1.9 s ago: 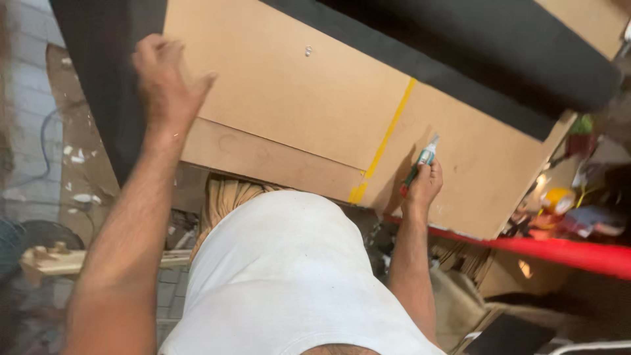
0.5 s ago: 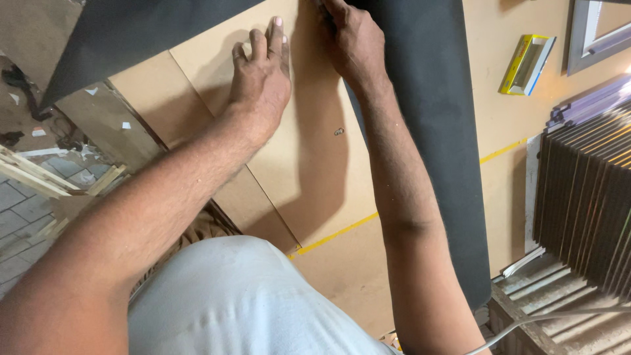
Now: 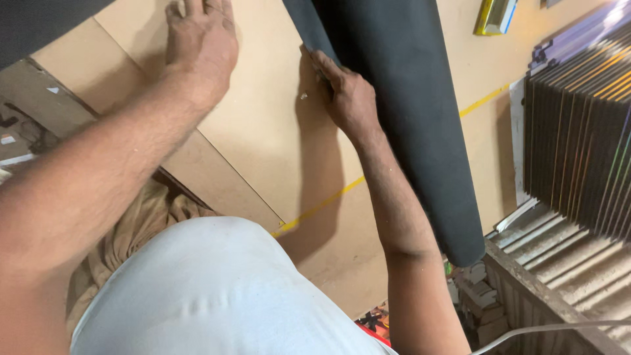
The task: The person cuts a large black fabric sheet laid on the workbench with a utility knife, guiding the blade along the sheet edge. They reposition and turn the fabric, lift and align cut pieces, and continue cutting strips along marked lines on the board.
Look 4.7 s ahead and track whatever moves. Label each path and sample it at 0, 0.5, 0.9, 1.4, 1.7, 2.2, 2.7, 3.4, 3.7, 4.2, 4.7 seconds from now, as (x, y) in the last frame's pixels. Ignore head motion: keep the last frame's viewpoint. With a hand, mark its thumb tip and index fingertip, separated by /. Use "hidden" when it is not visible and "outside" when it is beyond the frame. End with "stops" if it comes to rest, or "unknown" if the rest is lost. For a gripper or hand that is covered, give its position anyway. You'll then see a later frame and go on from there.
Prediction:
teal and red utility knife: (321, 73) (368, 176) (376, 195) (328, 218) (251, 211) outside outside outside outside (17, 48) (275, 248)
right hand: (323, 78)/(314, 48) (368, 179)/(365, 160) (377, 200)/(377, 181) (321, 217)/(335, 206) (245, 210)/(262, 198) outside outside outside (71, 2)/(98, 5) (21, 48)/(71, 45) (266, 239)/(289, 256)

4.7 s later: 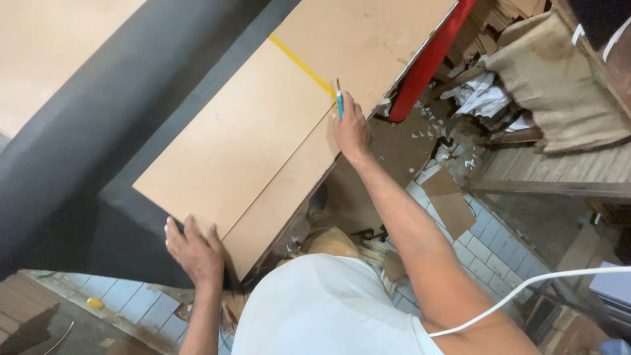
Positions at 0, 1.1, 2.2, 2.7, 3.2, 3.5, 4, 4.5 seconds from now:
teal and red utility knife: (340, 104) (415, 11) (415, 11) (415, 11) (415, 11) (415, 11) (415, 11) (386, 21)
rectangular tan template board: (242, 141) (270, 127) hidden hidden hidden hidden (318, 98) (289, 119)
rectangular black fabric piece: hidden (386, 79) outside outside outside outside stops
left hand: (213, 226)/(188, 216) (278, 141)/(243, 127) outside outside outside (548, 16)/outside (390, 84)/(380, 76) (346, 102)/(310, 103)
right hand: (334, 113)/(345, 88) (450, 41)/(462, 43) unknown

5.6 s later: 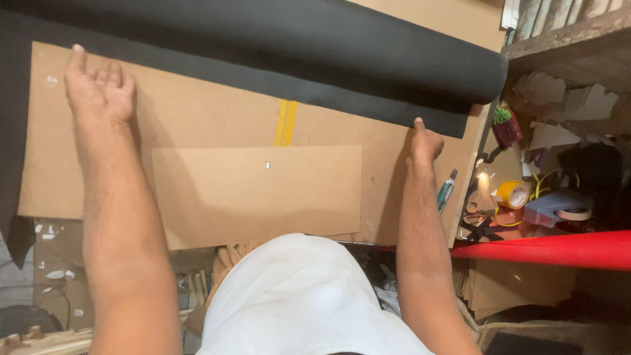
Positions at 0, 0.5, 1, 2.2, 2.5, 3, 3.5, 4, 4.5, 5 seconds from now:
teal and red utility knife: (446, 191) (446, 191) (446, 191) (446, 191) (446, 191) (446, 191) (446, 191) (454, 202) (462, 213) (443, 224)
rectangular tan template board: (260, 195) (260, 195) (260, 195) (250, 225) (251, 260) (330, 173) (339, 162) (319, 153) (319, 155) (345, 162)
large roll of black fabric: (276, 49) (261, 11) (273, 36) (369, 101) stops
left hand: (74, 33)/(97, 60) outside unknown
right hand: (418, 114)/(416, 129) (431, 76)/(438, 73) (457, 129)/(476, 125) (344, 243)/(350, 239) (347, 296)/(350, 287) (425, 232)/(434, 220) (440, 221)/(436, 219) (420, 213)/(434, 213) (447, 215)/(444, 220) (437, 227)/(443, 221)

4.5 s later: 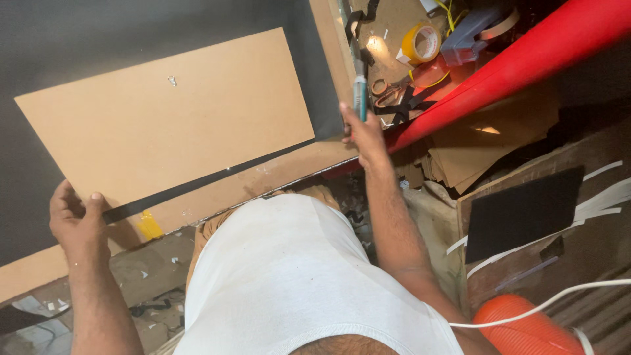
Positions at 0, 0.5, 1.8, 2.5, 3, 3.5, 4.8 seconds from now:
teal and red utility knife: (360, 97) (344, 121) (346, 129) stops
rectangular tan template board: (175, 118) (196, 113) (224, 111) (220, 114) (213, 116) (213, 117) (226, 110)
left hand: (98, 193)/(75, 177) (140, 200)/(107, 186) (149, 208)/(124, 196) (149, 208)/(127, 199) (151, 212)/(133, 208) (150, 214)/(134, 210) (146, 207)/(127, 197)
right hand: (342, 109)/(346, 116) (338, 128)/(341, 117) (338, 133)/(343, 125) stops

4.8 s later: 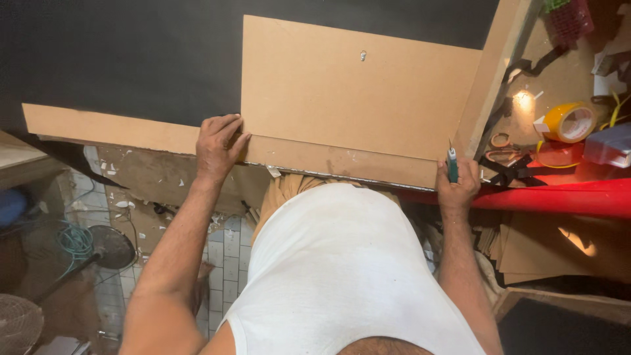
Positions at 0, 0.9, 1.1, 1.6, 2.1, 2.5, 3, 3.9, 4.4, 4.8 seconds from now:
teal and red utility knife: (453, 166) (332, 28) (261, 8) (265, 9) (318, 16) (447, 37) (529, 53) (309, 142) (242, 42) (239, 48)
rectangular tan template board: (355, 91) (343, 96) stops
left hand: (247, 135)/(240, 119) (319, 98)/(274, 54) (302, 89)/(274, 50) (305, 101)/(278, 55) (305, 96)/(278, 52) (327, 104)/(280, 58) (329, 109)/(284, 72) (295, 91)/(312, 54) (294, 85)/(313, 58) (283, 84)/(311, 55)
right hand: (441, 163)/(449, 163) (332, 37)/(317, 4) (266, 13)/outside (261, 13)/(236, 4) (319, 22)/(294, 11) (448, 42)/(421, 29) (525, 56)/(501, 43) (311, 147)/(307, 124) (237, 47)/(253, 26) (238, 51)/(253, 31)

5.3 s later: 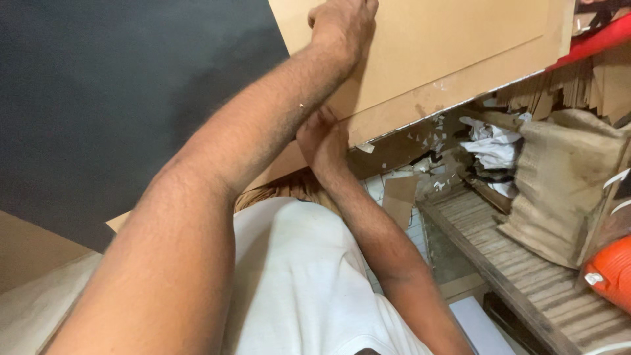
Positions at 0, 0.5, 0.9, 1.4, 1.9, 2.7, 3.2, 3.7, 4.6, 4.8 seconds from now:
teal and red utility knife: (312, 108) (347, 168) (366, 137) (335, 91) (340, 94) (341, 77) hidden hidden hidden hidden
rectangular tan template board: (419, 35) (419, 35) (419, 35) (408, 9) outside outside stops
left hand: (344, 55)/(353, 10) (337, 46)/(353, 24) (356, 133)/(353, 115) (321, 95)/(293, 79) (326, 93)/(297, 73) (321, 87)/(292, 55) outside outside outside outside
right hand: (305, 114)/(310, 93) (334, 162)/(339, 143) (395, 138)/(403, 106) (534, 11)/(553, 4) outside/(563, 1) outside outside outside outside outside

